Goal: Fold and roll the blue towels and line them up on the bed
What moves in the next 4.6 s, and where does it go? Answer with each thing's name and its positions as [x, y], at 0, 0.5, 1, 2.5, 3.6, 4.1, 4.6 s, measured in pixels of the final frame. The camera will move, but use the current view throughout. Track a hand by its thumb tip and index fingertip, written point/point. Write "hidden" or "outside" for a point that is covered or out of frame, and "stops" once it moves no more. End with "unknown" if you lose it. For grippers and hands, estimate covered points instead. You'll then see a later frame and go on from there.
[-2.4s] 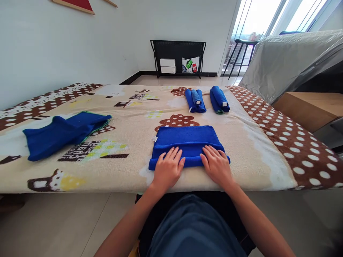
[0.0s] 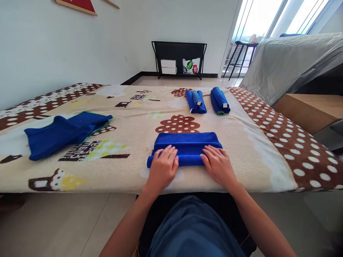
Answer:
blue towel: [188, 150] [188, 150] [189, 150] [186, 151] [189, 145] [186, 141] [189, 142]
left hand: [177, 159]/[179, 150] [167, 153]/[167, 148] [164, 147]/[161, 142] [178, 150]/[177, 145] [166, 145]/[170, 141] [177, 147]/[178, 135] [169, 147]/[170, 136]
right hand: [202, 157]/[202, 151] [209, 149]/[210, 146] [214, 143]/[216, 140] [202, 150]/[201, 145] [214, 145]/[209, 139] [199, 146]/[195, 134] [210, 146]/[207, 134]

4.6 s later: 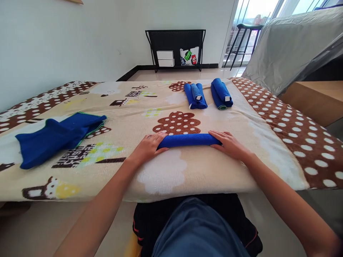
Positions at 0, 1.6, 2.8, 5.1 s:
blue towel: [189, 141] [180, 121] [169, 98] [169, 98]
rolled blue towel with white tag: [221, 94] hidden [214, 85] hidden
left hand: [167, 148]/[168, 135] [179, 139]/[177, 134] [168, 131]/[167, 121] [168, 132]/[168, 130]
right hand: [212, 145]/[208, 132] [156, 61]/[166, 56] [197, 88]/[199, 83] unknown

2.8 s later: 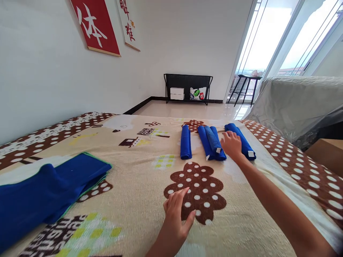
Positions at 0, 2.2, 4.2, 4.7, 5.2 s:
blue towel with green trim: [48, 193] [48, 193] hidden hidden [129, 191]
left hand: [191, 211]/[190, 191] [187, 203]/[187, 197] unknown

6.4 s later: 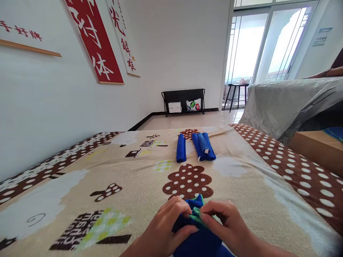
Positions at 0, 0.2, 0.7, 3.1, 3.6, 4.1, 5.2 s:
blue towel with green trim: [197, 232] [199, 238] outside [191, 207] [203, 183] [206, 217] [202, 213]
left hand: [195, 229]/[189, 220] [191, 232]/[187, 231] [171, 236]/[158, 239] unknown
right hand: [198, 215]/[199, 223] [202, 216]/[204, 224] [244, 220]/[243, 232] [272, 159]/[273, 162] unknown

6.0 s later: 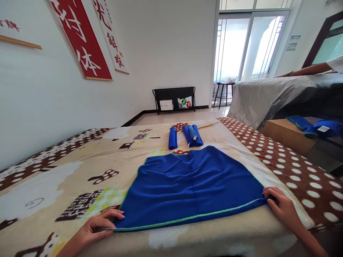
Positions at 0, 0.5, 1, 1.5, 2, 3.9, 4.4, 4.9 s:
blue towel with green trim: [190, 187] [189, 186] [190, 187] [190, 187] [190, 187] [190, 194] [188, 192] [192, 191]
left hand: [112, 231]/[114, 233] [110, 230]/[115, 230] [111, 230]/[114, 231] [111, 229]/[115, 229] [112, 226]/[116, 226] [145, 157]/[141, 158] [147, 156]/[144, 157] [142, 153]/[140, 155]

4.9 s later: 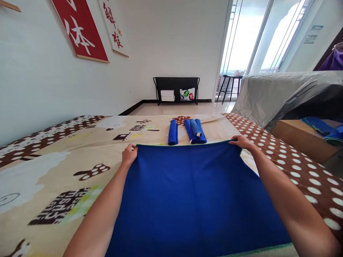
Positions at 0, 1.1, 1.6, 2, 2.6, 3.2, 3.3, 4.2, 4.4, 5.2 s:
blue towel with green trim: [192, 193] [191, 191] [190, 193] [193, 195] [192, 192] [193, 201] stops
left hand: [138, 147]/[136, 149] [173, 157]/[171, 151] [130, 182]/[128, 171] [95, 244]/[89, 247] outside outside/[88, 248] [123, 247]/[131, 224] [119, 242]/[121, 216] [112, 244]/[116, 218] [130, 191]/[130, 179]
right hand: [228, 143]/[231, 143] [204, 153]/[203, 149] [238, 171]/[235, 161] [291, 216]/[289, 209] unknown

